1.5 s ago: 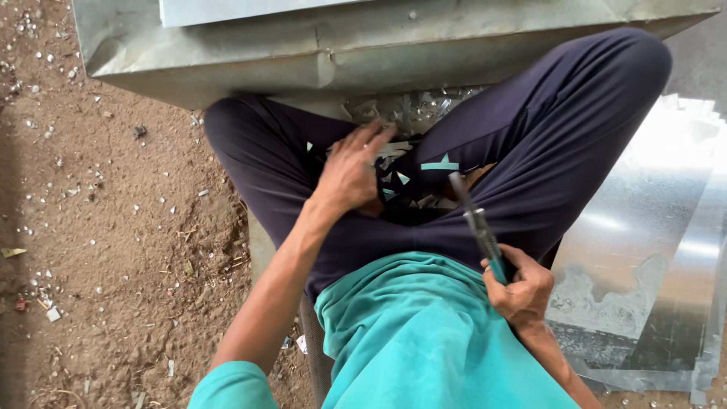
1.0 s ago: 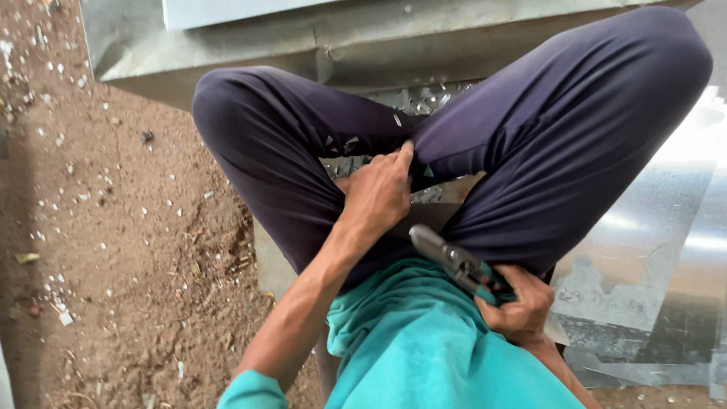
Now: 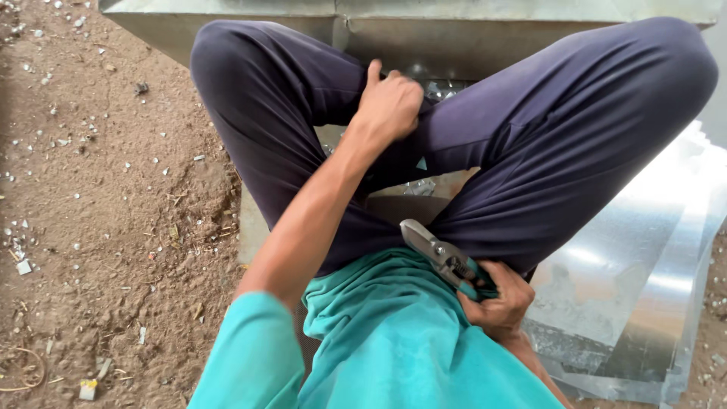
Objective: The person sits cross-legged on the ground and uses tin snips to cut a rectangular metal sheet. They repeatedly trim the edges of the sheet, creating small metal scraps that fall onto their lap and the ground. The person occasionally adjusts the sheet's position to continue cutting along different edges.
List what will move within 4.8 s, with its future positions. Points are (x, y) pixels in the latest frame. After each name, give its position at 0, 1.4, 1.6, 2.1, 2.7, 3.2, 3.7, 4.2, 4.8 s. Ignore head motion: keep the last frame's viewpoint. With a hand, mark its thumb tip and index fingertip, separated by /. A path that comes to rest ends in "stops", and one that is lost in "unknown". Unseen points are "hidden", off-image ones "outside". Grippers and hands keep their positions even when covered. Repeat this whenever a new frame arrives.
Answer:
tin snips with teal handles: (446, 258) (435, 257) (432, 255) (434, 253) (432, 252) (426, 263) (413, 273) (418, 258) (422, 255)
left hand: (406, 111)/(410, 102) (418, 215)/(412, 200) (425, 210)/(425, 189) (431, 203)/(447, 181) (381, 169)/(365, 140) (385, 188)/(395, 174) (288, 100)/(283, 107) (377, 99)/(364, 84) (453, 107)/(460, 70)
right hand: (466, 280)/(479, 260) (460, 279)/(471, 256) (463, 273)/(469, 256) (455, 273)/(472, 252) (459, 277)/(471, 255) (458, 274)/(465, 257) (458, 289)/(460, 258) (447, 278)/(468, 245) (453, 270)/(468, 240)

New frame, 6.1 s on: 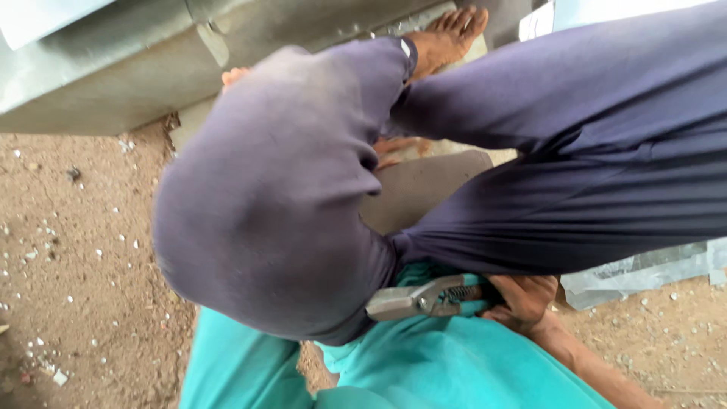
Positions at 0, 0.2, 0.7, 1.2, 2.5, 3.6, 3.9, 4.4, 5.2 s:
tin snips with teal handles: (434, 298) (427, 306) (427, 303) (419, 295) (440, 283) (459, 272) (453, 232) (460, 172) (355, 212)
rectangular metal sheet: hidden hidden hidden outside outside outside outside outside (214, 61)
small metal scraps: (383, 99) (383, 99) (383, 99) (383, 99) (349, 73) (321, 120) stops
left hand: (481, 49)/outside (466, 52)/outside (408, 73)/(393, 40) (333, 103)/(352, 104) (438, 122)/(455, 91) (124, 229)/(86, 223) outside (86, 183)/(83, 181) (190, 271)/(189, 252)
right hand: (474, 306)/(485, 261) (470, 307)/(479, 265) (474, 319)/(480, 263) (478, 294)/(476, 257) (479, 297)/(497, 245) (494, 267)/(491, 247) (488, 252)/(486, 216) (469, 219)/(456, 200) (402, 255)/(374, 222)

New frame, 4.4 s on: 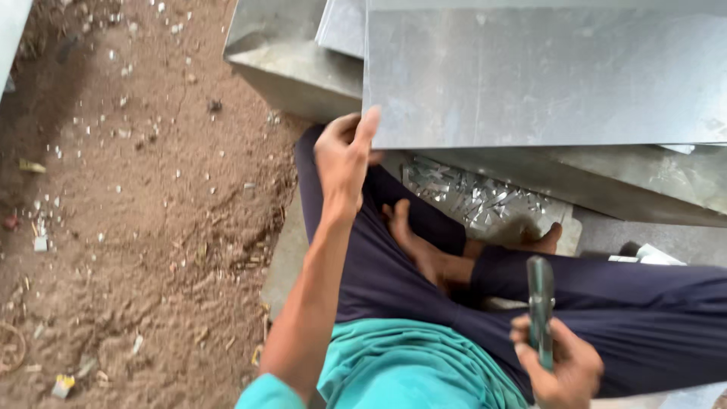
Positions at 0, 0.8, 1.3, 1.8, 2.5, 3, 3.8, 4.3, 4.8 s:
tin snips with teal handles: (541, 312) (468, 277) (475, 254) (547, 306) (541, 316) (525, 282) (553, 332) (559, 312) (559, 315)
rectangular metal sheet: (545, 75) (493, 140) (484, 154) (506, 153) (581, 202) (582, 227) (445, 152) (457, 153) (451, 162)
left hand: (382, 122)/(370, 116) (362, 214)/(364, 203) (369, 221)/(347, 224) (352, 147)/(384, 143) (492, 196)/(499, 196) (492, 212)/(496, 206) (546, 232)/(545, 232) (589, 243)/(587, 238) (590, 250)/(590, 245)
right hand: (522, 346)/(523, 326) (498, 328)/(470, 293) (518, 297)/(505, 282) (584, 369)/(584, 366) (537, 376)/(523, 353) (534, 343)/(523, 329) (520, 391)/(508, 358) (524, 366)/(515, 341) (523, 364)/(511, 355)

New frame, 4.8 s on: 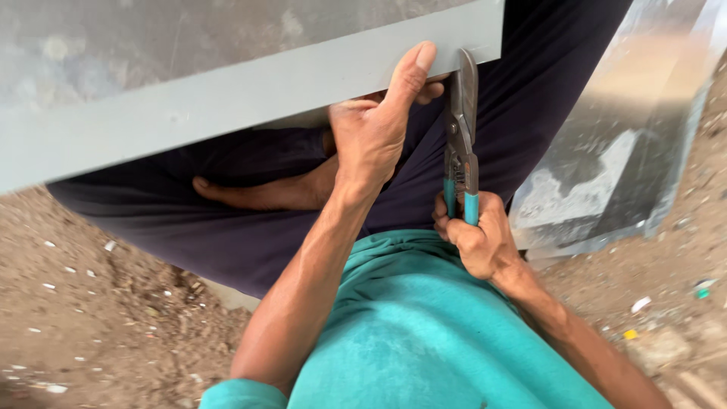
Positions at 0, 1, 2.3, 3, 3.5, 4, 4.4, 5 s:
tin snips with teal handles: (462, 140) (359, 164) (420, 178) (439, 169) (477, 151) (420, 128) (418, 117) (457, 111)
rectangular metal sheet: (222, 66) (156, 150) (196, 88) (153, 74) (73, 75) (133, 68) (145, 70) (134, 52)
left hand: (428, 60)/(429, 46) (237, 186)/(189, 148) (239, 151)/(237, 134) (290, 135)/(277, 139) (251, 125)/(260, 112) (357, 71)/(361, 58) (367, 72)/(375, 68) (377, 43)/(369, 42)
right hand: (455, 222)/(443, 218) (421, 231)/(379, 171) (447, 238)/(447, 238) (461, 234)/(452, 234) (479, 221)/(465, 218) (417, 227)/(393, 179) (412, 204)/(402, 193) (444, 197)/(435, 188)

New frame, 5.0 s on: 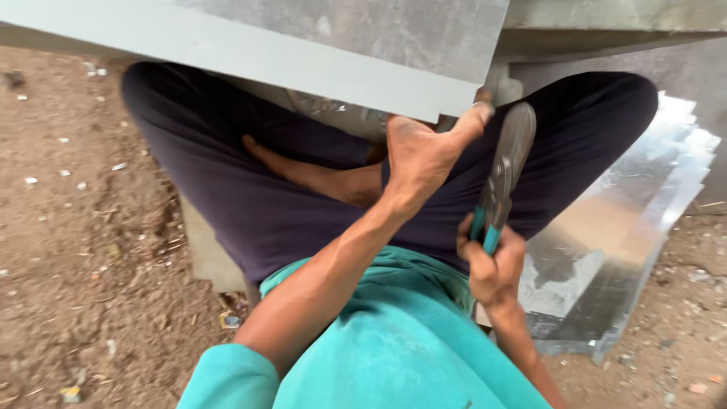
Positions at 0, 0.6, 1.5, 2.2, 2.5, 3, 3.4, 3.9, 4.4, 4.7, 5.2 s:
tin snips with teal handles: (501, 182) (495, 184) (400, 186) (441, 197) (438, 190) (445, 190) (445, 192) (442, 194) (431, 181) (396, 168) (419, 166)
rectangular metal sheet: (307, 45) (309, 8) (316, 62) (297, 86) (299, 97) (296, 103) (299, 116) (297, 107) (309, 66) (311, 67) (336, 64)
left hand: (475, 110)/(466, 107) (234, 124)/(273, 105) (262, 144)/(274, 146) (393, 124)/(397, 116) (405, 133)/(410, 123) (413, 143)/(417, 129) (408, 159)/(415, 152) (310, 128)/(313, 129) (299, 152)/(284, 125) (279, 154)/(257, 116) (301, 151)/(287, 113)
right hand: (469, 246)/(461, 237) (450, 254)/(438, 237) (419, 249)/(406, 240) (422, 275)/(407, 230) (419, 264)/(407, 218) (418, 253)/(410, 237) (418, 253)/(411, 238) (468, 239)/(474, 223) (466, 246)/(439, 207) (428, 230)/(406, 197) (451, 234)/(443, 219)

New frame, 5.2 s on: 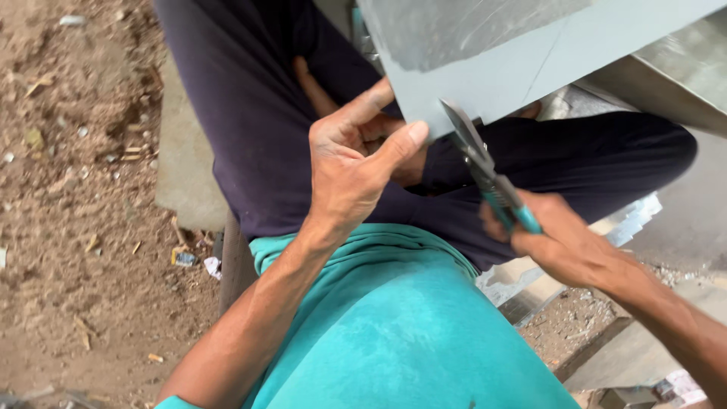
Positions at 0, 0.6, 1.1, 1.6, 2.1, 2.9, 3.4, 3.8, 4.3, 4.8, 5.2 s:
tin snips with teal handles: (487, 170) (477, 189) (480, 222) (485, 229) (503, 199) (492, 201) (442, 191) (440, 178) (440, 189) (438, 178) (430, 197)
rectangular metal sheet: (505, 43) (492, 73) (480, 52) (482, 38) (513, 75) (521, 82) (577, 122) (600, 124) outside outside (649, 63)
left hand: (429, 129)/(416, 74) (467, 143)/(462, 100) (466, 125)/(473, 85) (489, 111)/(482, 111) (544, 154)/(546, 151) (552, 139)/(539, 131) (483, 118)/(479, 93) (470, 141)/(460, 107) (604, 132)/(612, 52) (526, 111)/(554, 105) (535, 167)/(527, 138)
right hand: (514, 248)/(494, 228) (474, 258)/(464, 244) (475, 278)/(462, 270) (471, 281)/(459, 263) (475, 257)/(462, 235) (466, 254)/(454, 244) (456, 266)/(433, 237) (454, 238)/(443, 238) (430, 235)/(425, 233) (430, 238)/(423, 231) (428, 235)/(419, 229)

